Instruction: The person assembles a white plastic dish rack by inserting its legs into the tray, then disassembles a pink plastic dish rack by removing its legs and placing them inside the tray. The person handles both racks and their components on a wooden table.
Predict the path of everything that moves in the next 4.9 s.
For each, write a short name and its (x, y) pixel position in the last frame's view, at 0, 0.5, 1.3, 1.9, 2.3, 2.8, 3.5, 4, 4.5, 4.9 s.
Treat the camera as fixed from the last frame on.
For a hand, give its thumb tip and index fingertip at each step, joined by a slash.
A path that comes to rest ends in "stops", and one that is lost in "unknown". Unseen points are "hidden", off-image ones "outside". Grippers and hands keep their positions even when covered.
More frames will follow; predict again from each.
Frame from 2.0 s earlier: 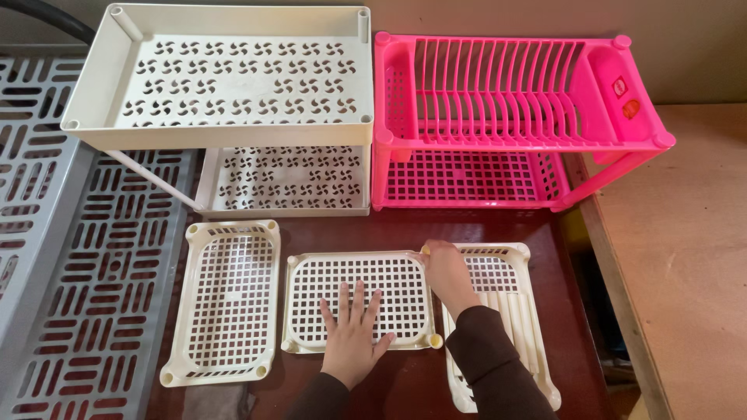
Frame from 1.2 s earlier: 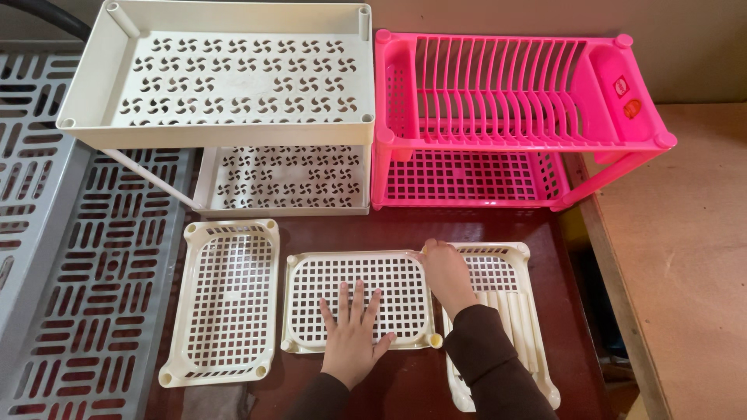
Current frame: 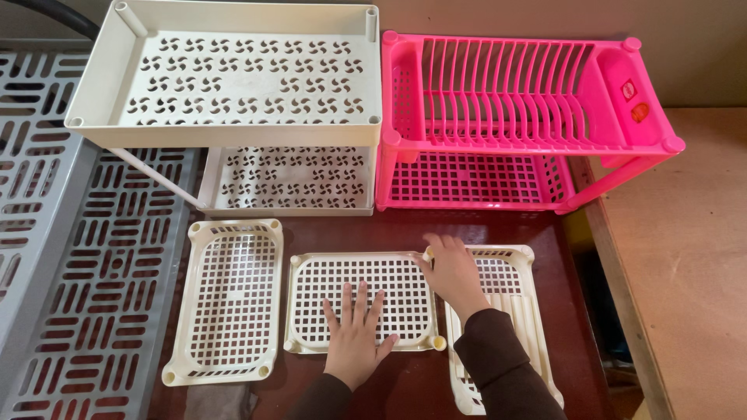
short white plastic leg: (430, 252) (428, 253) (428, 253) (428, 250) (485, 262) (478, 279) stops
right hand: (421, 260)/(429, 240) (433, 260)/(425, 244) (430, 257)/(430, 253) (435, 250)/(428, 237) (484, 255)/(489, 245) (473, 272)/(481, 258) (423, 348)/(448, 347) (439, 346)/(432, 339) stops

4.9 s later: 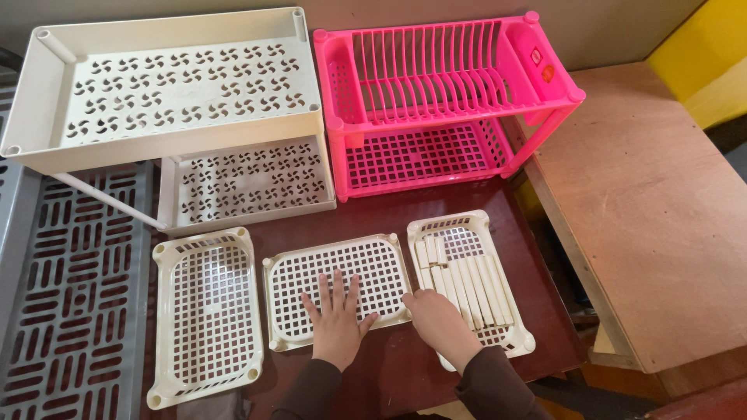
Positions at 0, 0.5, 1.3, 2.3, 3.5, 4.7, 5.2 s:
short white plastic leg: (412, 309) (414, 309) (412, 311) (412, 307) (413, 307) (458, 241) (432, 258)
left hand: (376, 312)/(353, 275) (377, 312)/(354, 276) (376, 315)/(353, 278) (376, 313)/(353, 276) (376, 313)/(353, 276) (379, 339)/(354, 289) (349, 335)/(355, 292)
right hand: (416, 316)/(413, 308) (409, 314)/(416, 306) (418, 317)/(411, 309) (424, 317)/(413, 317) (420, 316)/(412, 311) (457, 237)/(458, 229) (428, 263)/(425, 250)

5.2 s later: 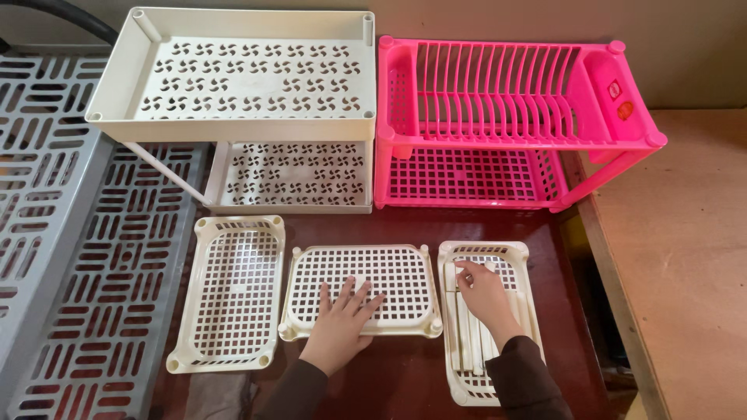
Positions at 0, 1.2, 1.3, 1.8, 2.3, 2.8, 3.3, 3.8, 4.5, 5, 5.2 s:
white lattice tray with short feet: (361, 291) (265, 298) (265, 296) (273, 295) (328, 294) (339, 291) (337, 292) (339, 292) (335, 317) stops
white lattice tray: (232, 293) (232, 293) (232, 293) (169, 284) hidden hidden hidden hidden hidden hidden hidden
short white plastic leg: (465, 274) (491, 275) stops
left hand: (369, 337)/(381, 296) (197, 290)/(190, 280) (197, 301)/(186, 283) (212, 310)/(189, 277) (261, 324)/(247, 278) (277, 318)/(268, 272) (277, 319)/(264, 277) (275, 320)/(262, 276) (264, 308)/(270, 263) (266, 313)/(272, 267) (265, 311)/(260, 267)
right hand: (459, 279)/(458, 265) (284, 332)/(292, 302) (283, 331)/(293, 303) (285, 327)/(294, 297) (349, 325)/(353, 291) (361, 324)/(365, 287) (361, 327)/(368, 292) (363, 325)/(369, 286) (356, 285)/(361, 247) (356, 291)/(363, 249) (353, 289)/(373, 253)

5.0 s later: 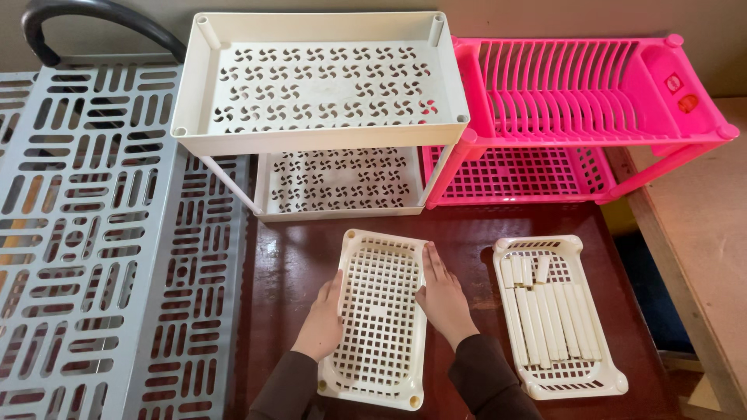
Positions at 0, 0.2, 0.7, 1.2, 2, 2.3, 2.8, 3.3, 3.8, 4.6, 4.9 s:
white lattice tray with short feet: (377, 317) (378, 316) (392, 297) (385, 292) (357, 293) (357, 293) (357, 293) (357, 293) hidden hidden hidden
white lattice tray holding rack legs: (556, 315) (556, 315) (556, 315) (556, 315) (560, 304) (557, 306) (507, 289) (419, 297) (402, 301) stops
short white plastic leg: (528, 271) (528, 271) (528, 271) (530, 266) (534, 259) (536, 258) (483, 239) (395, 246) (381, 251) stops
short white plastic leg: (542, 270) (542, 270) (542, 270) (542, 270) (553, 257) (558, 260) (505, 237) (416, 244) (400, 249) stops
left hand: (336, 317)/(338, 271) (335, 316)/(323, 271) (354, 318)/(342, 280) (431, 312)/(414, 271) (552, 330)/(520, 296) (551, 322)/(517, 291) (483, 303)/(457, 281) (379, 308)/(368, 295) (362, 311)/(358, 296) (358, 308)/(355, 294) (359, 312)/(351, 299)
right hand: (423, 291)/(428, 248) (422, 289)/(441, 252) (427, 295)/(440, 263) (527, 279)/(535, 259) (609, 309)/(609, 289) (612, 317)/(602, 293) (567, 294)/(560, 267) (472, 299)/(464, 274) (450, 301)/(446, 278) stops

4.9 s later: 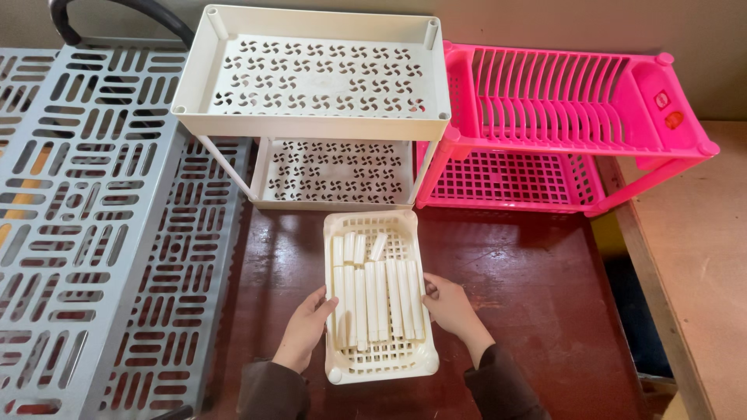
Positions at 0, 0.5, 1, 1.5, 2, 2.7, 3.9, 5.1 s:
white lattice tray holding rack legs: (377, 297) (376, 296) (376, 297) (390, 299) (397, 297) (397, 306) (397, 304) (505, 288)
short white plastic leg: (360, 249) (360, 247) (359, 251) (358, 265) (357, 272) (355, 318) (356, 318) (459, 308)
short white plastic leg: (378, 246) (377, 246) (377, 249) (373, 255) (370, 258) (354, 298) (354, 297) (449, 284)
left hand: (332, 301)/(328, 290) (332, 302)/(331, 288) (332, 309)/(327, 287) (359, 331)/(340, 299) (327, 283)/(318, 255) (328, 302)/(310, 314) (324, 293)/(331, 301) (425, 287)/(432, 274)
right hand: (423, 298)/(418, 274) (421, 298)/(418, 273) (420, 300)/(419, 271) (435, 284)/(425, 256) (437, 276)/(423, 247) (464, 273)/(467, 243) (459, 298)/(462, 290) (640, 282)/(597, 268)

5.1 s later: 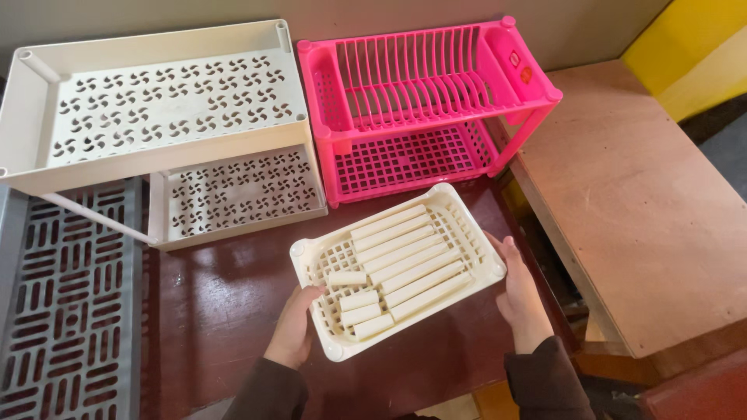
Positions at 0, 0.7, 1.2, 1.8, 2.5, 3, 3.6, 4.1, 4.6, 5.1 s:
white lattice tray holding rack legs: (396, 271) (447, 307) (569, 352) outside outside outside outside outside outside outside
short white plastic leg: (358, 300) (412, 341) (541, 395) outside outside outside outside outside outside outside
short white plastic leg: (347, 279) (400, 321) (522, 355) outside outside outside outside outside outside outside
left hand: (319, 287)/(330, 273) (370, 322)/(371, 311) (465, 345)/(482, 334) outside outside outside outside outside (698, 385)/(714, 331) (430, 249)/(405, 203)
right hand: (508, 238)/(478, 232) (492, 362)/(565, 360) outside outside outside outside outside outside (737, 383)/outside (534, 303)/(539, 268)

